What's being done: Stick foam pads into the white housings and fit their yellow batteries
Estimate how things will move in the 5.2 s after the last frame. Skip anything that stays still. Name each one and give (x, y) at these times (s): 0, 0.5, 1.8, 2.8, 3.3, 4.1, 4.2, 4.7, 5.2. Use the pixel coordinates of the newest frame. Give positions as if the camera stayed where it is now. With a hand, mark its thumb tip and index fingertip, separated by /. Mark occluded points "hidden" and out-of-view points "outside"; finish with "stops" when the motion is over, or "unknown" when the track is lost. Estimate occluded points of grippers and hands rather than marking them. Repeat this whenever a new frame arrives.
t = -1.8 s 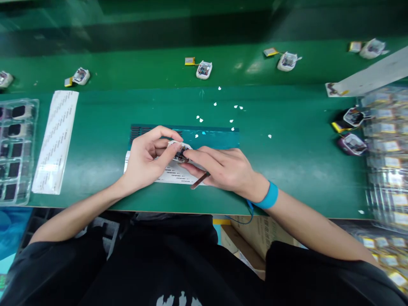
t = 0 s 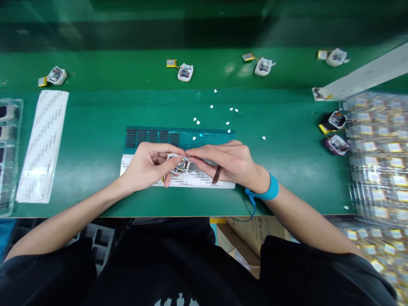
white housing with yellow battery: (180, 164) (178, 165) (177, 163) (177, 164) (187, 183) (194, 176) (193, 176) (185, 170) (191, 171)
metal tweezers: (217, 172) (222, 175) (209, 174) (206, 163) (294, 136) (262, 178) (262, 179) (268, 174) (241, 166)
small white adhesive pad: hidden hidden hidden hidden hidden hidden hidden (203, 167) (185, 171)
left hand: (183, 160)/(186, 162) (187, 166)/(187, 163) (185, 163)/(182, 154) (182, 164)/(176, 159) (195, 182)/(198, 181) (194, 177)/(203, 172) (194, 177)/(202, 171) (192, 173)/(200, 168) (195, 185)/(207, 161)
right hand: (191, 159)/(185, 156) (193, 161)/(187, 159) (201, 155)/(185, 150) (187, 160)/(183, 161) (266, 126)/(215, 146) (245, 174)/(233, 175) (245, 178)/(233, 175) (247, 162)/(229, 165) (219, 158)/(204, 169)

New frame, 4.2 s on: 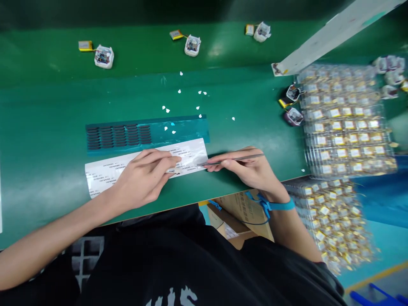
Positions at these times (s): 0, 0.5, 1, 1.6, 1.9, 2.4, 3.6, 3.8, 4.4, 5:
white housing with yellow battery: (170, 169) (157, 165) (162, 165) (163, 163) (161, 166) (102, 126) (145, 145) (145, 150) (121, 117) (130, 134)
metal tweezers: (232, 160) (228, 157) (204, 153) (206, 156) (203, 156) (189, 120) (174, 131) (193, 107) (189, 158) (176, 176)
small white adhesive pad: hidden (167, 160) (151, 168) (156, 164) (154, 165) hidden hidden hidden hidden hidden
black foam strip: hidden hidden hidden hidden hidden hidden hidden (144, 97) (140, 127) (136, 145)
left hand: (170, 169)/(178, 162) (164, 167)/(171, 160) (168, 179)/(177, 152) (161, 172)/(173, 149) (160, 170)/(175, 157) (103, 123)/(113, 116) (135, 144)/(148, 142) (136, 146)/(149, 148) (119, 118)/(119, 127) (136, 137)/(117, 146)
right hand: (217, 162)/(207, 161) (209, 148)/(192, 154) (183, 148)/(171, 161) (181, 149)/(170, 161) (178, 152)/(165, 162) (164, 125)/(157, 135) (156, 122)/(148, 126) (170, 104)/(153, 102) (172, 146)/(152, 143) (162, 162)/(146, 166)

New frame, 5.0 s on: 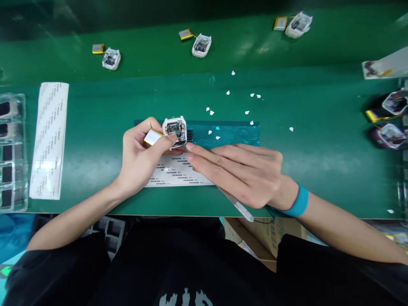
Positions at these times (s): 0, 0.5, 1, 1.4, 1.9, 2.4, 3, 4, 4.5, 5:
white housing with yellow battery: (175, 133) (172, 132) (174, 136) (173, 135) hidden (121, 50) (91, 40) stops
white housing with yellow battery: (112, 59) (112, 59) (112, 59) (112, 59) (112, 59) (112, 59) (58, 52) (186, 154) (177, 154) (185, 156)
metal tweezers: (220, 186) (218, 189) (218, 188) (215, 190) (232, 180) (230, 171) (225, 169) (255, 166) (239, 161) (230, 177)
left hand: (182, 136)/(161, 144) (180, 136)/(163, 145) (180, 139)/(164, 148) (180, 138)/(163, 148) (188, 132)/(177, 134) (143, 72)/(137, 66) (83, 71)/(67, 62) (191, 147)/(200, 131) (187, 146)/(197, 137) (183, 157)/(202, 145)
right hand: (205, 167)/(186, 168) (204, 171)/(189, 167) (207, 170)/(188, 164) (200, 174)/(188, 168) (210, 162)/(185, 160) (216, 158)/(196, 152) (216, 158)/(198, 153) (224, 160)/(210, 141) (215, 164)/(199, 155) (220, 161)/(195, 151)

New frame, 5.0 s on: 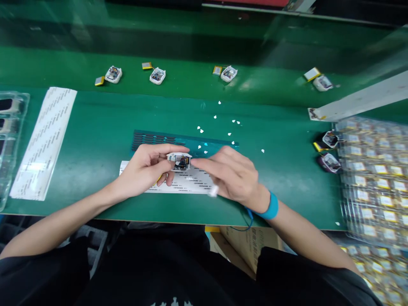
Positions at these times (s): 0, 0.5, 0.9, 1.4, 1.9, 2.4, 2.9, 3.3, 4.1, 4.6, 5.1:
white housing with yellow battery: (180, 162) (182, 169) (177, 174) (178, 176) (178, 175) (181, 170) (181, 171) (186, 170) (188, 175) (189, 173) (193, 173)
metal tweezers: (214, 183) (198, 194) (204, 188) (211, 193) (210, 176) (208, 192) (215, 198) (228, 165) (254, 170) (268, 165) (243, 167)
small white adhesive pad: hidden hidden hidden hidden hidden hidden hidden hidden hidden (220, 168) (188, 174)
left hand: (177, 165)/(193, 157) (181, 173)/(194, 167) (187, 174)/(187, 177) (186, 178)/(190, 180) (188, 176)/(191, 175) (186, 173)/(182, 164) (184, 172)/(180, 174) (191, 175)/(188, 167) (189, 176)/(189, 175) (192, 176)/(197, 167) (197, 185)/(202, 163)
right hand: (207, 170)/(187, 160) (195, 170)/(187, 175) (196, 169)/(185, 167) (201, 172)/(189, 170) (212, 158)/(193, 143) (203, 172)/(188, 164) (196, 172)/(180, 163) (197, 160)/(190, 163) (238, 164)/(227, 178) (257, 157)/(237, 164) (223, 160)/(199, 170)

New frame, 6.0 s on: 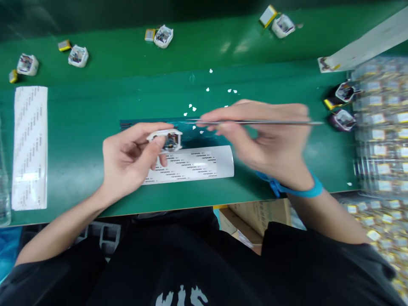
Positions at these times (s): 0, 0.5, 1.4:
white housing with yellow battery: (166, 140) (171, 142) (147, 120)
metal tweezers: (255, 122) (208, 125) (201, 168)
left hand: (173, 139)/(174, 133) (170, 143)/(173, 142) (154, 121)/(144, 126)
right hand: (211, 129)/(197, 128) (190, 130)/(181, 130) (187, 159)/(170, 165)

